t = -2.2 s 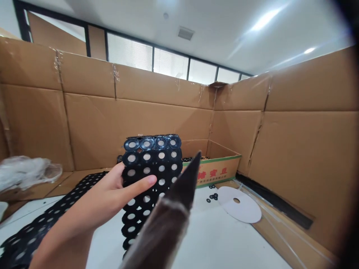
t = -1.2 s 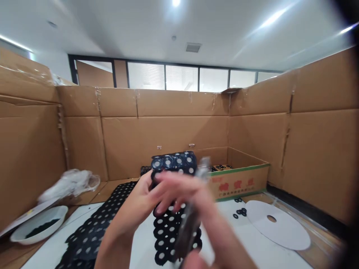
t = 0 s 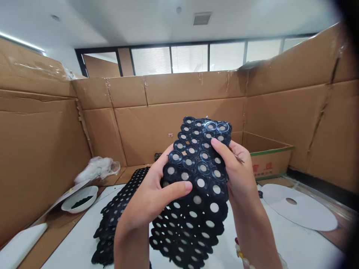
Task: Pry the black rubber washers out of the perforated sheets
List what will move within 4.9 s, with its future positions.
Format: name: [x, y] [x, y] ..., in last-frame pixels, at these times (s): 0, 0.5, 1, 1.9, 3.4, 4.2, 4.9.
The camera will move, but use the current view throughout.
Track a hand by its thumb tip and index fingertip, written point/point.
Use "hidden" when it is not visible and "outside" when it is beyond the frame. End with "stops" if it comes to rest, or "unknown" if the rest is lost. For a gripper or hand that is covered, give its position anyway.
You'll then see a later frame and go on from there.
black perforated rubber washer sheet: [196, 178] [204, 172] [220, 179] [205, 173] [198, 177] [195, 179] [200, 174]
metal tweezers: [238, 158] [251, 160] [275, 149] [264, 145] [254, 146] [238, 146] [241, 147]
left hand: [194, 186]/[187, 143] [198, 184]/[189, 140] [215, 192]/[207, 150] [195, 191]/[192, 150] [192, 205]/[192, 152] [188, 201]/[192, 151] [186, 210]/[192, 150]
right hand: [210, 138]/[207, 140] [228, 134]/[221, 136] [253, 128]/[240, 124] [238, 130]/[236, 131] [229, 131]/[222, 130] [218, 133]/[215, 135] [231, 128]/[231, 147]

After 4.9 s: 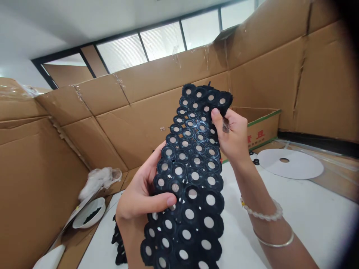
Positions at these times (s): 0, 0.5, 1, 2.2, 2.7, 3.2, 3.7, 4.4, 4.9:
black perforated rubber washer sheet: [190, 163] [194, 163] [161, 170] [193, 158] [193, 158] [194, 159] [190, 163] [191, 161] [222, 156]
metal tweezers: [225, 125] [200, 130] [182, 146] [237, 118] [234, 118] [238, 119] [233, 121] [231, 123] [273, 112]
left hand: [180, 203]/[175, 142] [197, 208]/[199, 153] unknown
right hand: [212, 108]/[217, 127] [192, 120]/[193, 132] [168, 142]/[173, 152] [220, 105]/[224, 124] [218, 105]/[222, 122] [225, 103]/[232, 123] [218, 106]/[222, 125] [217, 110]/[216, 122] [249, 98]/[250, 112]

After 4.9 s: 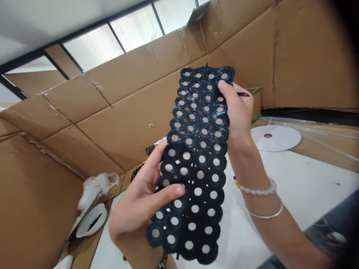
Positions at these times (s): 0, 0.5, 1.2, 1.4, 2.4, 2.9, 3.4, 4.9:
black perforated rubber washer sheet: [197, 146] [155, 136] [141, 137] [143, 134] [128, 137] [122, 138] [141, 133] [136, 136]
metal tweezers: [241, 94] [194, 121] [195, 133] [197, 131] [186, 138] [171, 148] [186, 136] [185, 136]
left hand: [185, 185]/[175, 139] [134, 167]/[114, 131] [140, 170]/[130, 138] [147, 170]/[134, 137] [136, 173]/[118, 136] [133, 167]/[116, 135] [149, 162]/[141, 142] [136, 154]/[128, 138]
right hand: [219, 82]/[221, 97] [171, 117]/[175, 126] [160, 117]/[175, 144] [163, 118]/[178, 141] [153, 129]/[165, 150] [143, 152]/[142, 154] [154, 126]/[149, 132] [154, 138]/[146, 127]

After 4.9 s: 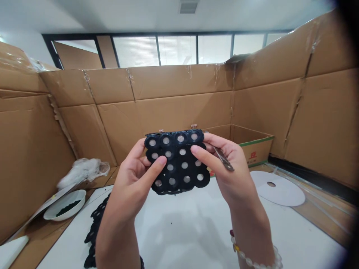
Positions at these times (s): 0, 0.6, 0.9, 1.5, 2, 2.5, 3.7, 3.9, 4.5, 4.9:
black perforated rubber washer sheet: [175, 140] [180, 141] [178, 145] [184, 146] [176, 150] [155, 178] [180, 194] [176, 196] [175, 204] [191, 213]
metal tweezers: [222, 158] [238, 158] [236, 154] [235, 152] [221, 155] [214, 156] [208, 165] [206, 169] [214, 173] [246, 176]
left hand: [172, 157]/[166, 140] [182, 169]/[175, 147] [178, 166]/[174, 153] [154, 182]/[145, 162] [164, 165]/[164, 137] [146, 140]/[144, 151] [177, 148]/[172, 151] [181, 156]/[171, 151] [181, 161]/[171, 157] [177, 168]/[123, 120]
right hand: [191, 148]/[186, 136] [200, 137]/[192, 139] [199, 136]/[190, 141] [201, 134]/[194, 137] [192, 138]/[182, 140] [189, 148]/[191, 163] [180, 147]/[186, 163] [179, 148]/[187, 167] [182, 154]/[194, 175] [196, 156]/[203, 171]

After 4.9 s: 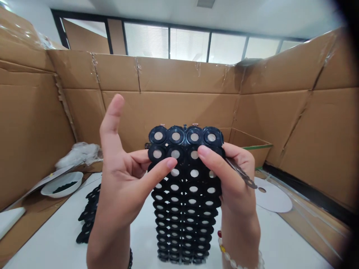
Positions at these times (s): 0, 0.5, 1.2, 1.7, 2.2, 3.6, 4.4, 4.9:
black perforated rubber washer sheet: [185, 198] [187, 195] [176, 198] [176, 187] [185, 182] [174, 178] [168, 173] [170, 174]
metal tweezers: [240, 172] [239, 173] [239, 160] [232, 155] [232, 151] [259, 138] [214, 149] [218, 153]
left hand: [177, 158]/[131, 106] [176, 159]/[163, 124] [172, 160]/[161, 127] [175, 154]/[157, 122] [179, 155]/[167, 126] [169, 150]/[151, 114] [159, 141]/[140, 113] [161, 143]/[142, 114]
right hand: [196, 149]/[201, 164] [196, 150]/[205, 171] [198, 157]/[206, 127] [196, 154]/[198, 128] [203, 136]/[203, 119] [271, 124]/[274, 102] [186, 146]/[193, 115] [190, 146]/[195, 116]

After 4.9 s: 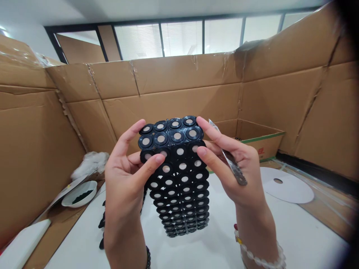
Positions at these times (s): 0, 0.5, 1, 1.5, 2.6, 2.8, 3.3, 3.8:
black perforated rubber washer sheet: [179, 183] [177, 193] [183, 168] [167, 156] [179, 147] [184, 147] [177, 147] [178, 149]
metal tweezers: [229, 155] [226, 155] [218, 144] [183, 153] [184, 151] [190, 155] [190, 149] [201, 151]
left hand: [166, 151]/[143, 122] [161, 150]/[132, 121] [172, 143]/[167, 141] [162, 138]/[156, 147] [179, 151]/[181, 158] [185, 151]/[190, 156] [175, 144]/[179, 147] [180, 150]/[186, 151]
right hand: [197, 150]/[198, 117] [195, 151]/[195, 120] [208, 131]/[203, 113] [177, 161]/[174, 146] [186, 153]/[180, 157] [190, 155]/[185, 160] [183, 144]/[181, 146] [188, 145]/[185, 140]

